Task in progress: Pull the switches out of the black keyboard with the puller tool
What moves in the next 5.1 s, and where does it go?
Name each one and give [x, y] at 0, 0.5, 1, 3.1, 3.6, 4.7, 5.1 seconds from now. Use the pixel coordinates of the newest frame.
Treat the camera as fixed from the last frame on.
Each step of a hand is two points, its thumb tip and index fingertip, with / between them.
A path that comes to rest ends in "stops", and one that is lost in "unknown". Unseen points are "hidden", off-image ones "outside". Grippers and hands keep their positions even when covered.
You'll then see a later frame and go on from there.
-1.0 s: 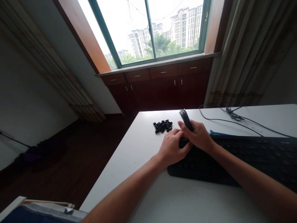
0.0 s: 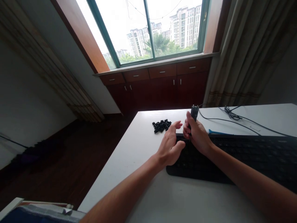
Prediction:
black keycap and switch puller: [193, 118] [191, 121] [195, 123] hidden [206, 118] [204, 118] [208, 120]
left hand: [185, 140]/[183, 123] [196, 133]/[189, 124] [199, 137]/[192, 126] [217, 130]/[217, 129] [164, 128]/[166, 124] [150, 124]/[150, 128] [167, 128]/[167, 129]
right hand: [187, 113]/[188, 126] [180, 119]/[188, 131] [184, 120]/[191, 133] unknown

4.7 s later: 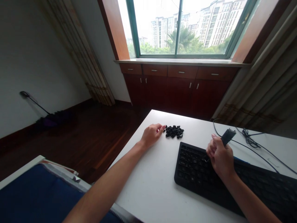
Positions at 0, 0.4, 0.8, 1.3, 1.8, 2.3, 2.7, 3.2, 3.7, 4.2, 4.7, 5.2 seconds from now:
black keycap and switch puller: [224, 141] [228, 143] [225, 142] [222, 142] [220, 142] [220, 142] [220, 142] [225, 144] [220, 141] [214, 141] [208, 142] [208, 142]
left hand: [165, 127]/[163, 131] [181, 138]/[181, 138] [197, 150]/[197, 141] [198, 151]/[198, 147] [199, 154]/[197, 151] [198, 153]/[199, 149] [198, 152]/[199, 148] [195, 149]/[196, 145] [196, 153]/[194, 156] [196, 154]/[194, 157] [196, 157]/[193, 158] [198, 168]/[190, 162]
right hand: [211, 135]/[217, 148] [224, 132]/[220, 144] [223, 132]/[214, 126] [221, 132]/[206, 139] [215, 133]/[206, 141] [214, 133]/[207, 144] [213, 133]/[206, 143] [221, 134]/[213, 143] [210, 135]/[209, 148] [205, 138]/[204, 147] [199, 139]/[199, 145] [198, 141]/[199, 150]

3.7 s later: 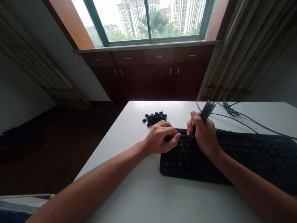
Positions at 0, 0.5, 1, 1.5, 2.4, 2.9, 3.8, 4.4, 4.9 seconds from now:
black keycap and switch puller: [203, 116] [197, 117] [191, 121] [191, 121] [190, 120] [192, 120] [209, 121] [202, 122] [196, 124]
left hand: [180, 137]/[179, 141] [181, 138]/[179, 142] [181, 141]/[178, 143] [185, 152]/[175, 148] [176, 150]/[177, 148] [178, 150]/[178, 147] [194, 149]/[198, 126] [185, 154]/[196, 132] [181, 154]/[190, 141]
right hand: [192, 112]/[193, 127] [186, 117]/[187, 128] [181, 120]/[183, 126] [180, 122]/[183, 132] [181, 123]/[187, 142] [181, 121]/[188, 142] [191, 117]/[197, 137] [185, 120]/[194, 138] [182, 123]/[191, 139]

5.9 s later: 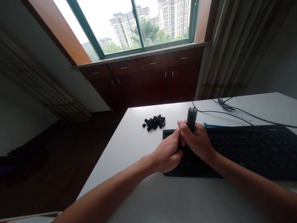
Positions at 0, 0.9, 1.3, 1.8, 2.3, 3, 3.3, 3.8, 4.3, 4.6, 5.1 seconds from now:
black keycap and switch puller: [191, 122] [191, 123] [190, 121] [195, 124] [198, 125] [206, 119] [205, 120] [206, 120] [203, 121] [202, 120] [200, 120]
left hand: [181, 151]/[187, 140] [181, 149]/[183, 146] [184, 148]/[190, 141] [187, 150]/[193, 130] [187, 150]/[194, 127] [184, 146]/[184, 131] [184, 149]/[181, 142] [176, 136]/[174, 133] [149, 116]/[148, 115] stops
right hand: [178, 122]/[185, 138] [177, 123]/[184, 141] [177, 120]/[185, 137] [181, 122]/[187, 137] [182, 122]/[188, 139] [191, 114]/[194, 132] [190, 114]/[194, 132] [191, 114]/[196, 131] [189, 115]/[195, 132] [187, 115]/[193, 131] [186, 116]/[192, 132]

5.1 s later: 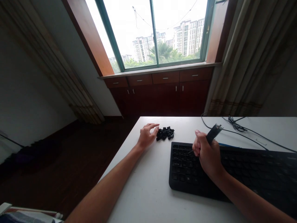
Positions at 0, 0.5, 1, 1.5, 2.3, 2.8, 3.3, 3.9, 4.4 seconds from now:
black keycap and switch puller: [210, 137] [210, 137] [206, 138] [203, 137] [221, 139] [222, 139] [216, 142] [212, 143] [209, 145]
left hand: [158, 127]/[160, 125] [185, 153]/[189, 149] [186, 151]/[188, 149] [186, 153]/[186, 152] [187, 157]/[190, 153] [191, 165]/[191, 162] [191, 168]/[195, 164] [191, 166]/[193, 167] [191, 164]/[192, 167]
right hand: [196, 131]/[201, 147] [196, 130]/[200, 146] [194, 130]/[194, 144] [192, 129]/[188, 139] [214, 128]/[210, 139] [213, 129]/[213, 143] [200, 138]/[202, 154] [197, 141]/[199, 160] [194, 145]/[203, 162]

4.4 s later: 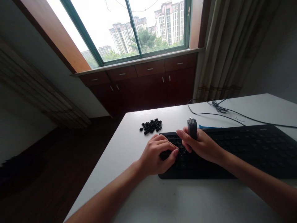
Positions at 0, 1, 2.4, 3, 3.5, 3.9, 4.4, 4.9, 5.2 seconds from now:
black keycap and switch puller: [193, 131] [191, 130] [190, 133] [186, 132] [183, 133] [178, 129] [176, 126] [170, 132] [178, 133]
left hand: [177, 152]/[178, 154] [178, 152]/[179, 151] [177, 159]/[178, 152] [179, 157]/[177, 148] [183, 154]/[176, 146] [182, 155]/[174, 144] [181, 160]/[169, 130] [184, 147]/[169, 129] [191, 152]/[172, 130]
right hand: [177, 133]/[188, 148] [176, 135]/[185, 145] [177, 136]/[183, 142] [178, 138]/[180, 140] [173, 140]/[176, 141] [167, 131]/[173, 140] [166, 127]/[176, 144] [158, 135]/[169, 144] [164, 132]/[174, 144]

